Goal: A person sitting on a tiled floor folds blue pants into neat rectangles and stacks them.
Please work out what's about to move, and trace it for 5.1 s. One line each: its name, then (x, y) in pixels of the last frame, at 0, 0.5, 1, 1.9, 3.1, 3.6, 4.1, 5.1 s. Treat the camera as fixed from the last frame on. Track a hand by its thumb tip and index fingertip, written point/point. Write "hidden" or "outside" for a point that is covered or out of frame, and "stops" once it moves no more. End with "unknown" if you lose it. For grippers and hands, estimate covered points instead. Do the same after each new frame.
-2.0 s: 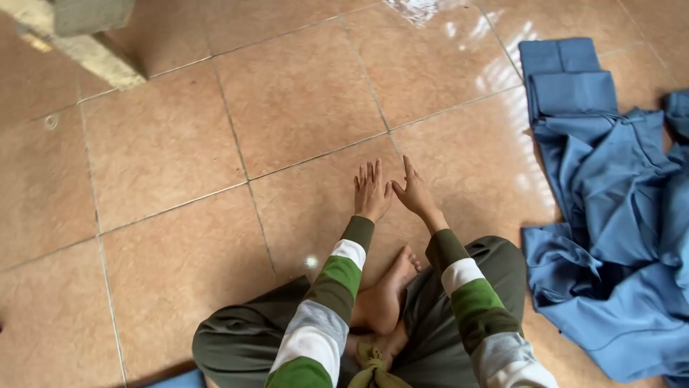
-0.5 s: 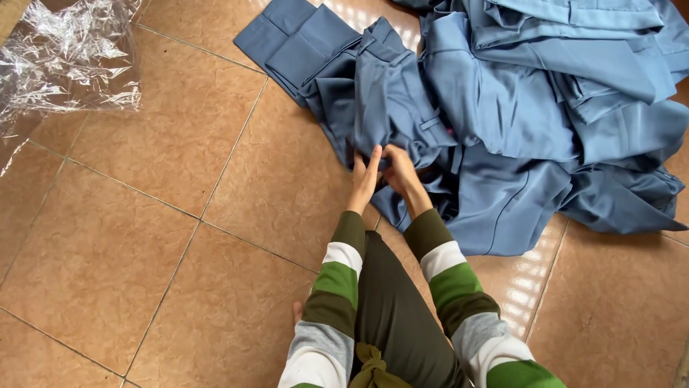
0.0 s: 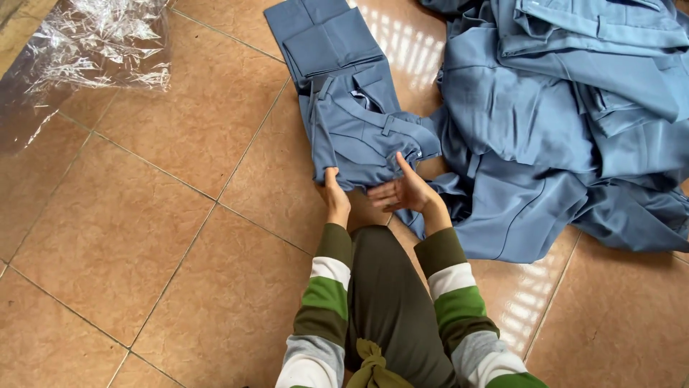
blue pants: (350, 108) (308, 136) (249, 191) (200, 290) (163, 334) (173, 322) (175, 308) (190, 282)
left hand: (339, 169)/(328, 164) (321, 192)/(307, 180) (261, 274)/(252, 265) (145, 384)/(158, 378) outside (122, 383)/outside outside outside/(44, 379)
right hand: (399, 151)/(370, 192) (342, 162)/(346, 158) (273, 190)/(268, 190) (200, 362)/(193, 331) (145, 362)/(136, 350) (194, 366)/(172, 383) (241, 309)/(218, 324) (267, 233)/(253, 226)

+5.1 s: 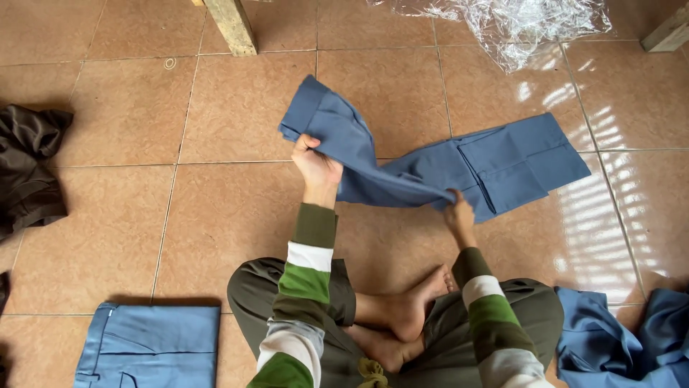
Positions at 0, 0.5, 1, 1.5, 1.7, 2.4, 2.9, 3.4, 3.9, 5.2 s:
blue pants: (425, 172) (417, 151) (405, 168) (398, 168) (388, 167) (340, 171) (306, 178) (305, 174) stops
left hand: (317, 143)/(317, 122) (287, 171)/(278, 167) (274, 184)/(238, 190) (356, 210)/(333, 188) (340, 205)/(315, 187) (352, 215)/(342, 193) (293, 212)/(275, 199) (346, 213)/(337, 194) (349, 213)/(338, 193) (352, 214)/(336, 193)
right hand: (449, 203)/(447, 190) (447, 215)/(451, 197) (408, 222)/(405, 202) (402, 221)/(398, 202) (390, 218)/(378, 199) (385, 223)/(390, 205) (343, 235)/(343, 215) (389, 176)/(405, 181) (380, 167)/(392, 173) (477, 178)/(484, 169)

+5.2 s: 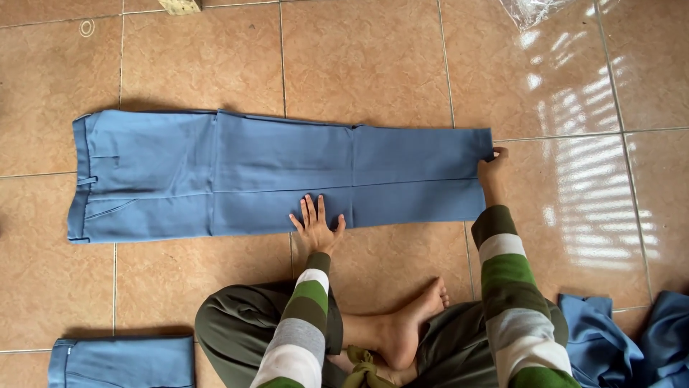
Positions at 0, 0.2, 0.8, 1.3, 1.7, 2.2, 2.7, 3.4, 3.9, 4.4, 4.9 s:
blue pants: (285, 176) (284, 176) (295, 174) (299, 170) (299, 170) (299, 170) (299, 170) (299, 170) (299, 170) (299, 170) (285, 171)
left hand: (341, 215)/(321, 194) (338, 213)/(318, 193) (334, 213)/(318, 194) (336, 212)/(319, 195) (338, 216)/(322, 198) (342, 218)/(325, 196) (340, 216)/(324, 196) (337, 205)/(324, 194) (335, 178)/(317, 157) (309, 177)/(285, 156) (291, 183)/(267, 161)
right hand: (484, 161)/(493, 149) (480, 162)/(490, 155) (496, 161)/(502, 162) (395, 170)/(404, 153) (366, 137)/(369, 126) (374, 121)/(377, 121) (351, 175)/(358, 153) (457, 171)/(476, 153) (382, 176)/(391, 155) (443, 159)/(462, 146) (374, 167)/(381, 146)

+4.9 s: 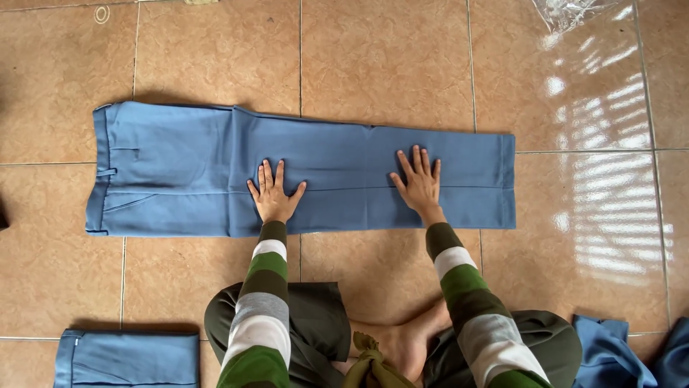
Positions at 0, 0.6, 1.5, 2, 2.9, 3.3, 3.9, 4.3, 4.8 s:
blue pants: (301, 176) (294, 179) (274, 185) (290, 192) (359, 191) (338, 190) (326, 190) stops
left hand: (305, 185)/(281, 161) (301, 184)/(275, 163) (311, 188)/(287, 168) (338, 195)/(313, 175) (349, 205)/(330, 179) (348, 201)/(330, 177) (329, 190)/(326, 173) (333, 200)/(333, 173) (339, 202)/(334, 174)
right hand: (391, 173)/(399, 151) (484, 186)/(506, 187) (428, 195)/(435, 171) (424, 188)/(436, 172) (482, 203)/(490, 184) (409, 179)/(420, 168) (326, 212)/(329, 186) (375, 195)/(384, 176) (448, 186)/(470, 169)

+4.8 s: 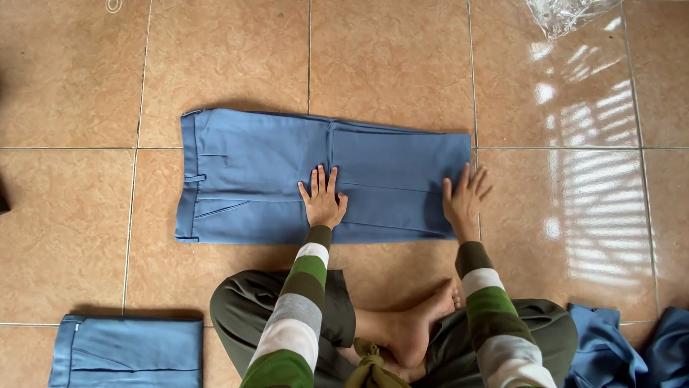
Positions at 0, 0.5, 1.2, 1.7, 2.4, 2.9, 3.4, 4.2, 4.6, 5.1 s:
blue pants: (326, 180) (326, 180) (326, 180) (328, 183) (305, 187) (359, 182) (403, 181) (369, 177) stops
left hand: (339, 195)/(335, 167) (342, 193)/(335, 168) (341, 195)/(333, 169) (341, 194)/(333, 169) (345, 197)/(336, 173) (372, 197)/(370, 172) (323, 191)/(304, 172) (288, 174)/(305, 168) (290, 170)/(286, 169) (299, 183)/(293, 165)
right hand: (445, 179)/(466, 164) (390, 167)/(394, 146) (396, 185)/(403, 163) (451, 194)/(468, 197) (379, 205)/(385, 179) (435, 200)/(443, 176) (478, 196)/(488, 176) (323, 182)/(332, 165) (292, 198)/(295, 169) (367, 203)/(363, 171)

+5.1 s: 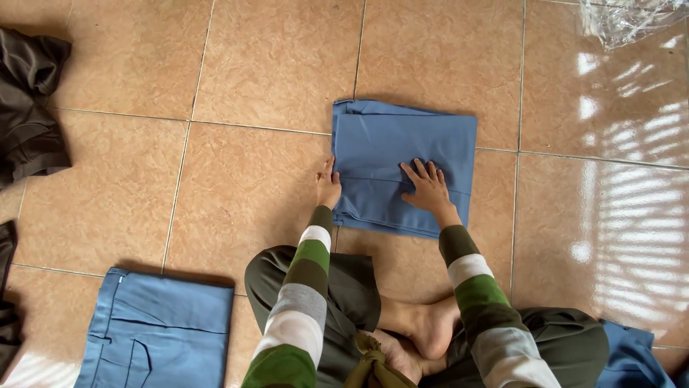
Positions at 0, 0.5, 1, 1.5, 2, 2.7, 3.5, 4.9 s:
blue pants: (404, 169) (420, 171) (420, 181) (425, 178) (425, 178) (423, 179) (545, 158) (428, 187)
left hand: (337, 172)/(333, 153) (394, 184)/(387, 158) (407, 194)/(397, 167) (400, 187)/(394, 164) (398, 187)/(385, 162) (397, 187)/(384, 163) (513, 196)/(512, 168) (388, 189)/(366, 167)
right hand: (404, 197)/(402, 165) (397, 186)/(427, 169) (431, 200)/(439, 178) (424, 179)/(437, 156) (459, 165)/(475, 145) (474, 183)/(491, 187) (532, 179)/(526, 167) (474, 208)/(492, 190)

